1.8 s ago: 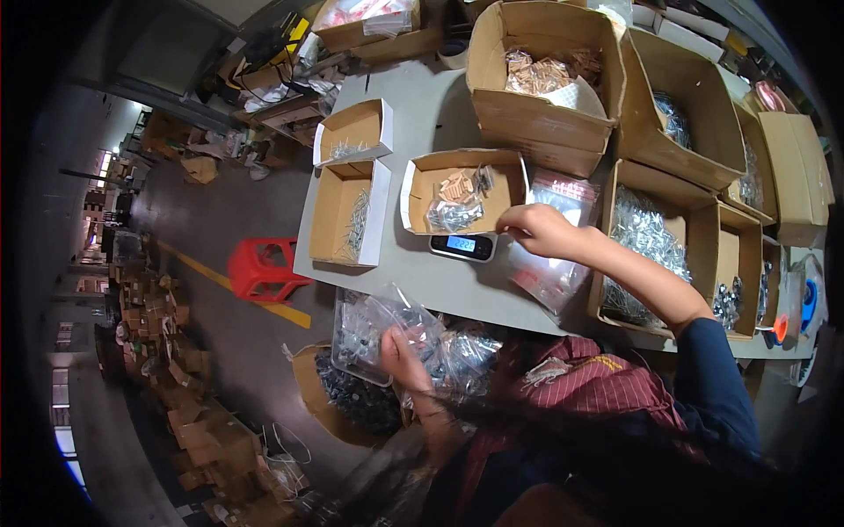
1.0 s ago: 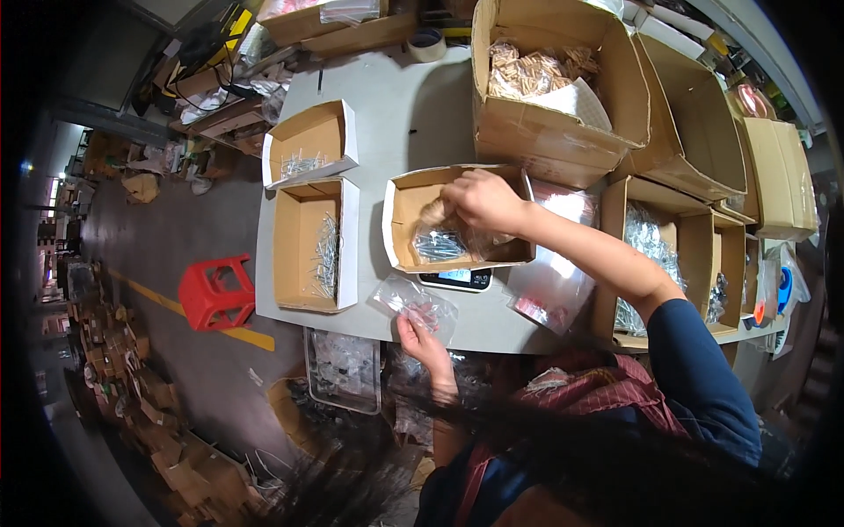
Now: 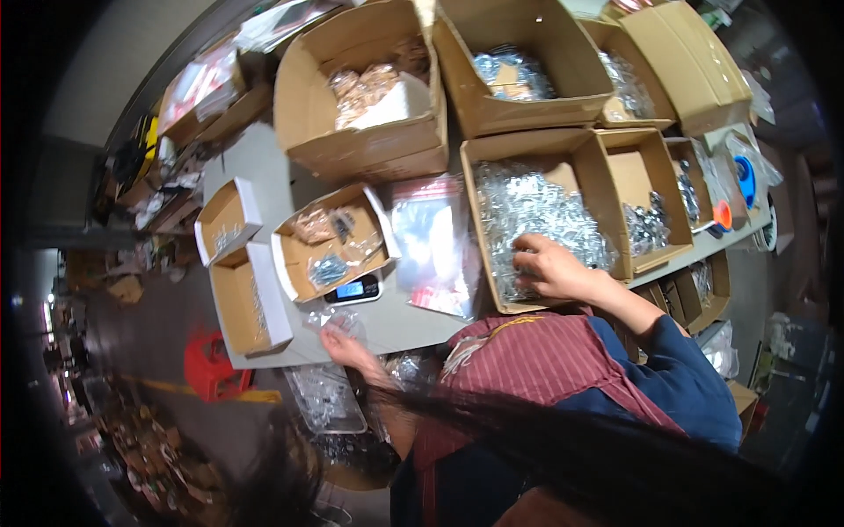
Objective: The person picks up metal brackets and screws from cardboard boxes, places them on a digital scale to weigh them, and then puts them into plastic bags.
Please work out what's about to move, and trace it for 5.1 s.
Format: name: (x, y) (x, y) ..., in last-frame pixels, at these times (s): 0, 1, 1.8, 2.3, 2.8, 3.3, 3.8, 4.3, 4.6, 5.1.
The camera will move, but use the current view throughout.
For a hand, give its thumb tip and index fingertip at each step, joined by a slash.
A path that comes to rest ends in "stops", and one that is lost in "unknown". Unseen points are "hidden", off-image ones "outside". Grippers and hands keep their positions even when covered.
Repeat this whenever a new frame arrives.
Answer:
clear zip bag: (335, 323) (365, 329) (350, 389) (348, 394) (360, 384) (383, 338) (377, 332) (393, 322) (386, 324) (382, 322)
packet of blue screws: (327, 269) (327, 269) (327, 269) (327, 269) (327, 269) (327, 269) (327, 269) (327, 263) (314, 253) (330, 259)
packet of silver screws: (522, 267) (320, 242) (320, 242) (320, 242) (318, 240) (301, 273) (368, 341) (389, 330) (381, 330) (379, 327)
left hand: (329, 325)/(333, 323) (368, 337)/(364, 332) (336, 410)/(337, 411) (339, 422)/(329, 414) (349, 404)/(338, 392) (356, 343)/(353, 334) (366, 333)/(372, 330) (370, 334)/(374, 322) (363, 338)/(368, 326) (361, 334)/(366, 323)
right hand: (522, 281)/(518, 263) (399, 322)/(379, 316) (415, 266)/(401, 265) (365, 245)/(331, 244) (337, 236)/(309, 220) (312, 249)/(306, 241) (399, 310)/(377, 318) (343, 268)/(332, 248) (322, 258)/(312, 248) (338, 255)/(324, 286)

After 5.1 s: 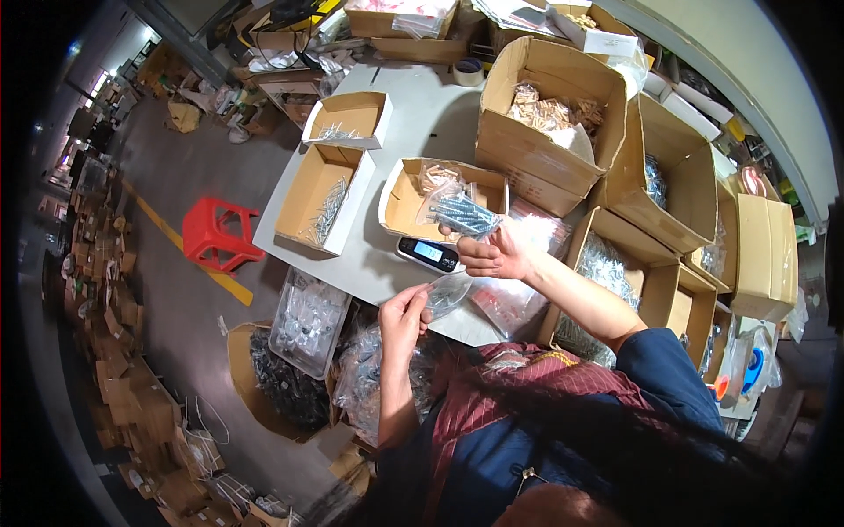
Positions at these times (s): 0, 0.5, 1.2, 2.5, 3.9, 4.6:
clear zip bag: (447, 294) (441, 300) (447, 301) (435, 311) (442, 299) (435, 298)
packet of wooden dowels: (439, 178) (439, 178) (432, 179) (432, 297) stops
packet of blue screws: (462, 213) (442, 289) (440, 304) hidden hidden hidden
packet of black fittings: (462, 197) (462, 197) (462, 197) (462, 197) (458, 207) (443, 216)
packet of small metal parts: (466, 227) (466, 227) (466, 227) (466, 227) (466, 227) (444, 222)
left hand: (423, 292)/(431, 286) (424, 296)/(430, 295) (422, 302)/(431, 294) (414, 294)/(421, 286) (416, 299)/(421, 290) (411, 299)/(413, 288)
right hand: (472, 215)/(448, 230) (467, 282)/(445, 281) (435, 198)/(430, 178) (445, 296)/(437, 290) (458, 205)/(446, 193) (458, 225)/(453, 219)

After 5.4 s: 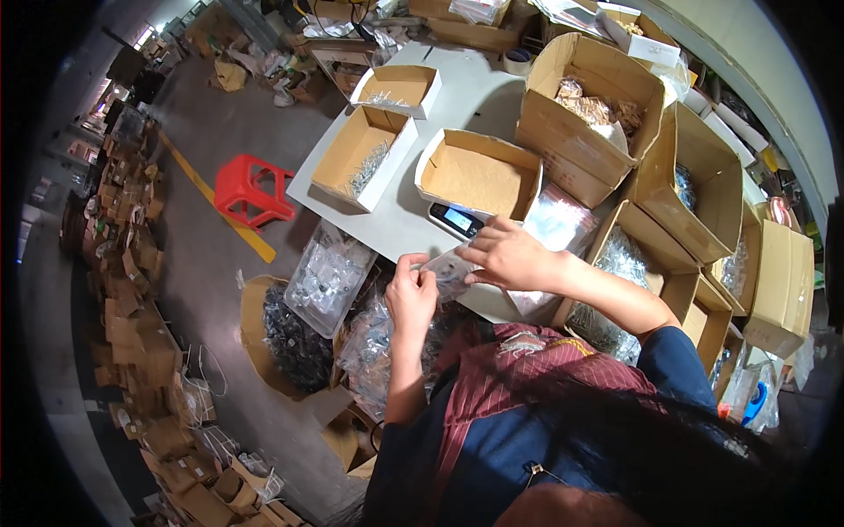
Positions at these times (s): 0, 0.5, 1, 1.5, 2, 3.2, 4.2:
clear zip bag: (448, 274) (455, 284) (453, 288) (452, 287) (454, 289) (336, 358) hidden
left hand: (428, 270)/(422, 259) (434, 286)/(428, 285) (438, 284)/(435, 277) (436, 276)/(433, 274) (444, 277)/(439, 277) (316, 369)/(320, 369) (364, 349)/(367, 347)
right hand: (474, 276)/(463, 253) (475, 300)/(467, 282) (462, 283)/(460, 274) (458, 283)/(458, 272) (457, 283)/(455, 273) (495, 262)/(493, 257) (527, 252)/(522, 249)

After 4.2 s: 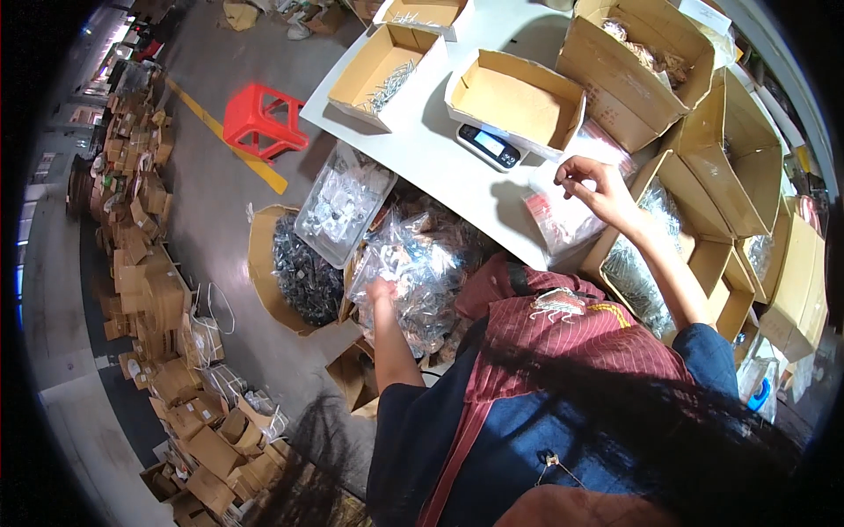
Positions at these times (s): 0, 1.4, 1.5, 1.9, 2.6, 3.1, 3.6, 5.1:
packet of wooden dowels: hidden hidden hidden hidden (605, 50) (693, 65) (680, 217) (684, 317)
packet of blue screws: hidden hidden hidden hidden (698, 151) (751, 134) (698, 229) (698, 328)
left hand: (380, 276)/(384, 274) (600, 186)/(594, 183) (625, 156)/(623, 154) (625, 36)/(630, 31) (601, 45)/(605, 40) (679, 60)/(676, 46) (703, 232)/(702, 199) (704, 308)/(707, 298)
right hand: (572, 185)/(566, 181) (665, 199)/(663, 191) (691, 195)/(688, 185) (744, 163)/(743, 157) (694, 175)/(696, 156) (757, 147)/(752, 140) (713, 222)/(718, 208) (723, 314)/(727, 318)

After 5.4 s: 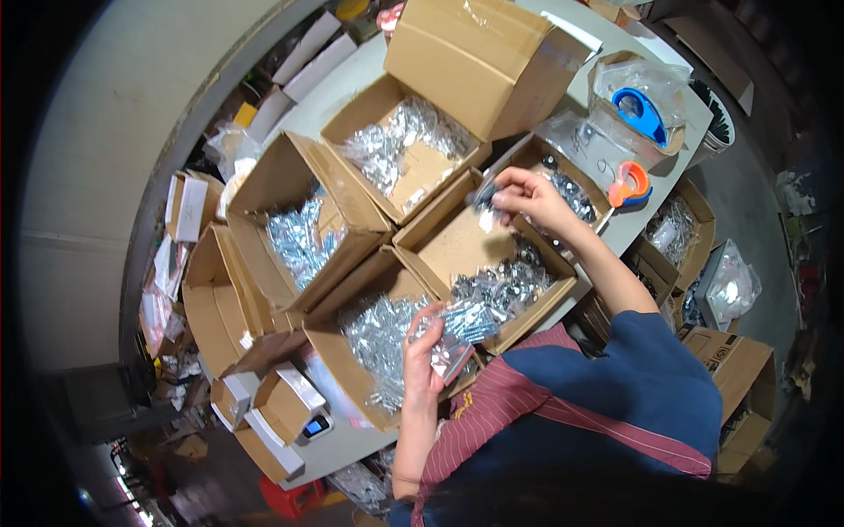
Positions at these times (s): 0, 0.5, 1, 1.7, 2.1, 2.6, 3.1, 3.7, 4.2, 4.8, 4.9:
packet of wooden dowels: (448, 357) (458, 365) (468, 367) (432, 394) (431, 418) (378, 456) (295, 440) (282, 420) stops
packet of blue screws: (468, 321) (482, 333) (497, 342) (458, 360) (462, 388) (401, 429) (303, 418) (299, 410) stops
packet of black fittings: (487, 200) (511, 251) (465, 317) (417, 348) (425, 369) (366, 418) (277, 417) (278, 398) stops
packet of black and silver fittings: hidden hidden hidden (495, 262) (481, 306) (394, 376) (281, 410) (280, 384) stops
clear zip bag: hidden hidden hidden hidden hidden hidden hidden hidden (346, 371) (353, 398) (357, 398)
left hand: (436, 321)/(441, 305) (453, 323)/(459, 313) (470, 331)/(468, 313) (424, 352)/(421, 344) (429, 381)/(429, 363) (374, 427)/(371, 407) (282, 422)/(277, 412) (299, 405)/(288, 396) (358, 376)/(354, 380) (372, 412)/(368, 417) (377, 407)/(374, 412)
right hand: (496, 202)/(492, 199) (508, 234)/(496, 231) (534, 208)/(527, 204) (493, 260)/(496, 259) (475, 304)/(473, 297) (367, 387)/(368, 392) (347, 357)/(341, 350) (380, 346)/(371, 338) (382, 354)/(376, 348) (364, 371)/(352, 348) (401, 375)/(385, 361)

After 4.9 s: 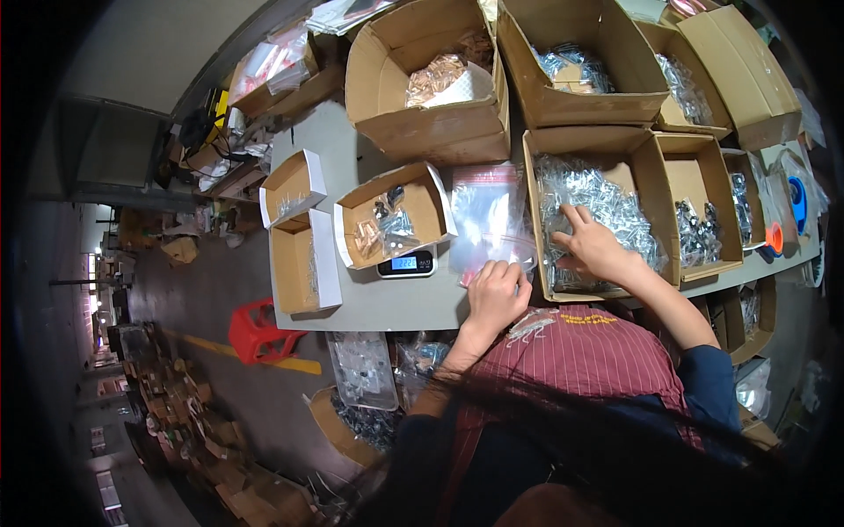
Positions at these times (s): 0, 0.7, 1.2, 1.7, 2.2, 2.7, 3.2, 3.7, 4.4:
clear zip bag: (505, 253) (505, 250) (514, 275) (515, 257) (499, 271) (483, 280) (454, 314) (411, 316) (425, 297)
packet of silver screws: (561, 227) (469, 202) (417, 230) (417, 230) (417, 230) (417, 230) (417, 230) (417, 230) (406, 278)
left hand: (522, 276)/(515, 279) (526, 276)/(521, 272) (505, 301)/(498, 307) (500, 291)/(495, 288) (523, 285)/(516, 292) (512, 300)/(511, 302) (477, 329)/(467, 323) (398, 331)/(387, 326) (418, 298)/(409, 295)
right hand: (564, 256)/(558, 232) (485, 195)/(478, 189) (488, 251)/(494, 224) (533, 262)/(531, 259) (521, 301)/(532, 297) (523, 303)/(538, 302) (495, 322)/(473, 306) (438, 252)/(425, 234) (412, 272)/(410, 260)

